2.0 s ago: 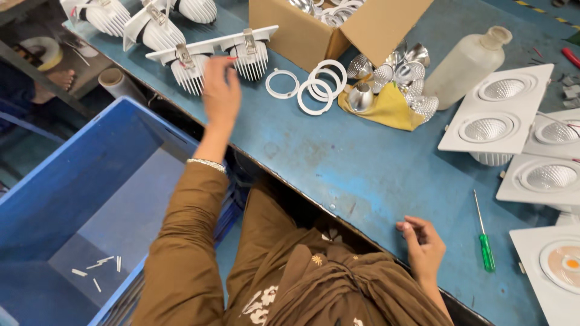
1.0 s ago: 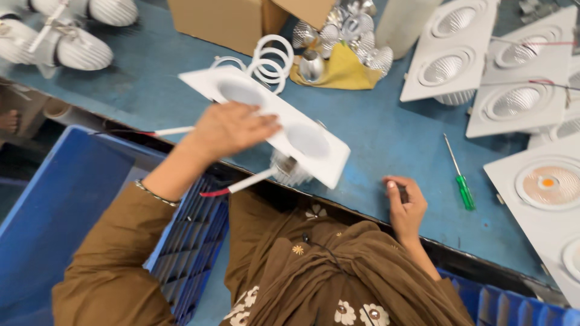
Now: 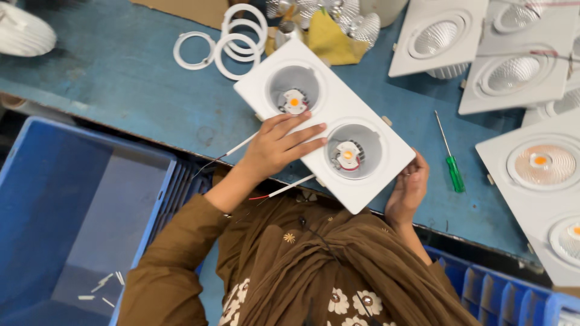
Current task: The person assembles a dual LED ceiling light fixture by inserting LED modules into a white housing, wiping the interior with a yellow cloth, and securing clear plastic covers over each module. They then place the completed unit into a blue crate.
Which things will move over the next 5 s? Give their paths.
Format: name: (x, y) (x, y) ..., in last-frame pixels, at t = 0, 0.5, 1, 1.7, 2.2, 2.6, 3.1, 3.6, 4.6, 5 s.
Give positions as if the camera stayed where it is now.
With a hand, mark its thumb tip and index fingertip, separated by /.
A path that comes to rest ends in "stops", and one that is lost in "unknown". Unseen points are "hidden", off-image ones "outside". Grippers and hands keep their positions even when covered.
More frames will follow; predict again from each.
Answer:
white dual LED fixture housing: (323, 124) (345, 130) (388, 134) (384, 133) (383, 131) (385, 132) stops
silver reflector cone: (288, 32) (288, 32) (288, 32) (252, 28) (156, 61) (152, 64) stops
yellow cloth: (331, 42) (331, 42) (331, 42) (331, 42) (331, 42) (312, 45) (312, 56) (209, 155) (273, 169) (286, 192)
translucent plastic bottle: (384, 9) (384, 9) (384, 9) (384, 9) (384, 9) (384, 9) (384, 9) (384, 9) (365, 4) (369, 38)
left hand: (308, 146)/(324, 138) (325, 145)/(342, 137) (292, 88)/(296, 77) (250, 41)/(238, 31) (159, 61)/(135, 50) (283, 57)/(280, 42) (283, 49)/(280, 48) (188, 77)/(200, 81) (287, 145)/(292, 110) (299, 163)/(307, 126)
right hand: (419, 175)/(411, 152) (404, 174)/(405, 153) (437, 191)/(430, 173) (450, 203)/(434, 174) (447, 200)/(432, 169) (454, 204)/(438, 172) (493, 215)/(472, 182) (480, 80)/(486, 68) (348, 47)/outside (350, 86)/(353, 53)

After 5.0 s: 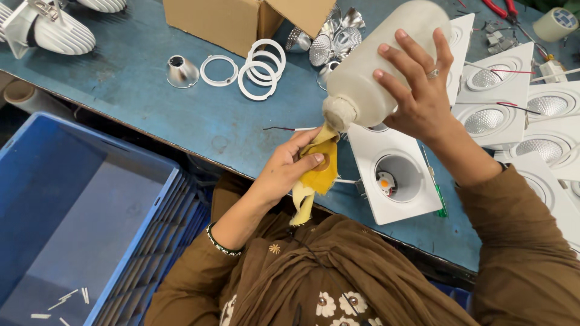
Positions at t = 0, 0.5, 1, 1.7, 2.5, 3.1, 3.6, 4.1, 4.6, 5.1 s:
white dual LED fixture housing: (388, 154) (388, 154) (388, 154) (388, 154) (389, 148) (356, 139) stops
yellow cloth: (317, 170) (322, 185) (275, 142) (270, 118) (265, 153) (343, 161) (335, 161) (342, 161) stops
translucent plastic bottle: (388, 65) (406, 73) (423, 25) (406, 20) (388, 42) stops
left hand: (321, 157)/(329, 129) (327, 167)/(336, 138) (271, 136)/(265, 116) (263, 133)/(251, 115) (262, 139)/(261, 127) (373, 215)/(370, 176) (375, 224)/(366, 181) (386, 222)/(376, 178) (388, 222)/(375, 181) (375, 218)/(372, 180)
right hand: (367, 102)/(378, 72) (385, 105)/(388, 87) (410, 35)/outside (399, 34)/(437, 23) (436, 179)/(431, 169) (388, 182)/(394, 159) (394, 180)/(396, 159) (407, 183)/(409, 163) (405, 183)/(408, 162) (402, 182)/(404, 161)

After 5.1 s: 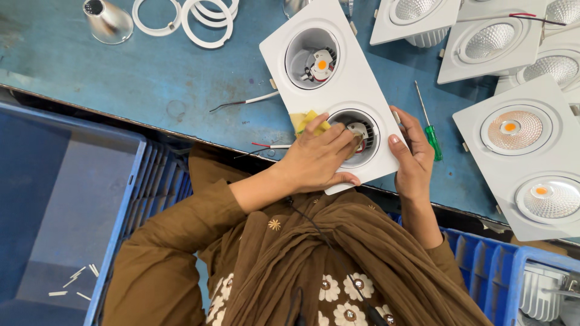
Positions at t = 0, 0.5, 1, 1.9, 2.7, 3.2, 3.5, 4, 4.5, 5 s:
white dual LED fixture housing: (330, 97) (330, 96) (332, 94) (329, 96) (331, 97) (330, 97) (329, 97) (332, 104) (331, 105) (321, 110)
yellow cloth: (309, 122) (310, 129) (274, 57) (267, 61) (270, 53) (267, 53) (263, 50) (246, 66) (248, 73) (237, 77)
left hand: (361, 182)/(355, 137) (356, 158)/(355, 141) (323, 88)/(315, 61) (340, 101)/(320, 71) (346, 96)/(317, 61) (346, 91)/(324, 62) (342, 88)/(317, 61) (316, 107)/(303, 84) (320, 125)/(308, 91) (318, 112)/(282, 87)
right hand: (391, 137)/(393, 109) (391, 137)/(392, 110) (396, 135)/(399, 105) (395, 140)/(397, 112) (397, 138)/(400, 109) (398, 139)/(401, 110) (396, 139)/(399, 110) (409, 131)/(406, 103) (412, 130)/(406, 103) (401, 132)/(396, 104)

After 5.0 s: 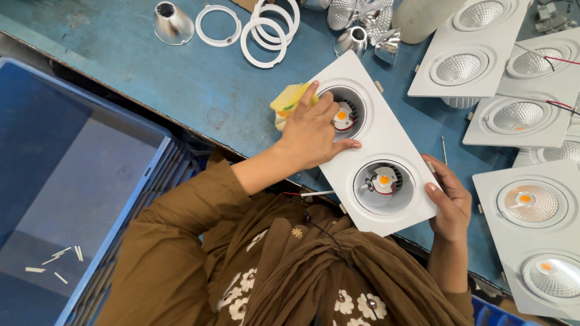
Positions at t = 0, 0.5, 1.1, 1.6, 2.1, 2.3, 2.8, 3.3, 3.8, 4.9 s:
white dual LED fixture housing: (362, 149) (357, 148) (352, 148) (351, 146) (350, 146) (351, 145) (362, 141) (358, 142) (358, 143) (355, 147)
yellow cloth: (290, 101) (288, 101) (281, 92) (281, 101) (286, 100) (285, 112) (266, 143) (286, 109) (290, 96) (289, 111)
left hand: (357, 149)/(327, 119) (347, 139)/(335, 115) (323, 117)/(332, 113) (321, 124)/(336, 113) (322, 119)/(334, 109) (321, 125)/(334, 116) (260, 117)/(270, 109) (324, 120)/(339, 108) (329, 118)/(339, 115) (324, 130)/(345, 119)
right hand: (430, 185)/(428, 159) (421, 188)/(419, 162) (418, 188)/(416, 162) (415, 186)/(414, 160) (412, 187)/(411, 161) (411, 187)/(410, 161) (426, 178)/(425, 151) (426, 179)/(423, 151) (424, 180)/(422, 152) (419, 185)/(416, 159)

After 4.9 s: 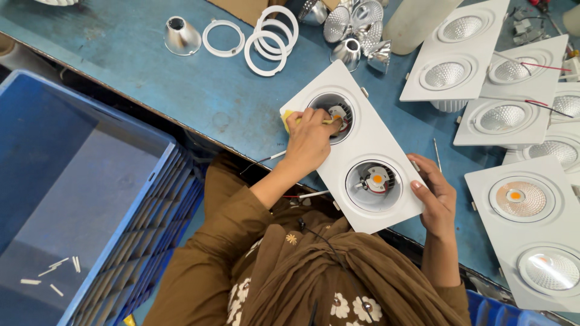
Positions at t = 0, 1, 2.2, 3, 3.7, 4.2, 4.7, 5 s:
white dual LED fixture housing: (353, 150) (363, 144) (362, 142) (375, 137) (387, 136) (385, 137) (387, 138) (392, 139)
silver reflector cone: (182, 36) (182, 36) (182, 36) (182, 36) (189, 33) (251, 36) (308, 98) (294, 89)
yellow cloth: (289, 119) (255, 111) (337, 75) stops
left hand: (322, 135)/(342, 123) (252, 114)/(255, 91) (384, 225)/(378, 186) (283, 111)/(284, 101) (207, 49)/(187, 4) (253, 59)/(250, 22) (303, 111)/(318, 92) (292, 83)/(304, 73)
right hand: (414, 185)/(410, 160) (431, 177)/(425, 153) (427, 175)/(424, 152) (435, 178)/(433, 154) (438, 179)/(437, 157) (439, 182)/(440, 159) (436, 184)/(435, 163) (436, 184)/(436, 163)

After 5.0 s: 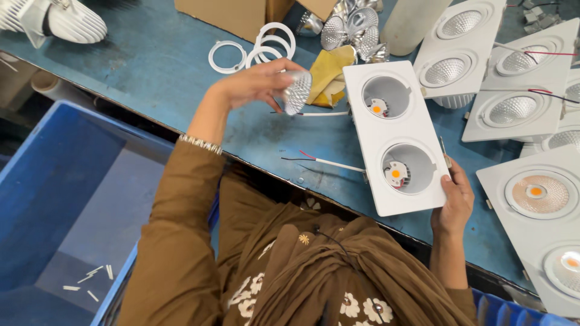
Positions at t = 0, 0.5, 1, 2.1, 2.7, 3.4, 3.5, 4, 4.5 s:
silver reflector cone: (295, 92) (368, 153) (401, 172) (402, 176) (406, 174) (403, 172) (402, 173) (395, 172) (396, 174)
left hand: (292, 87)/(305, 77) (344, 167)/(357, 135) (383, 188)/(390, 172) (386, 193)/(411, 180) (397, 211)/(410, 163) (395, 233)/(418, 190) (395, 237)/(419, 197) (391, 254)/(410, 255) (384, 190)/(406, 169)

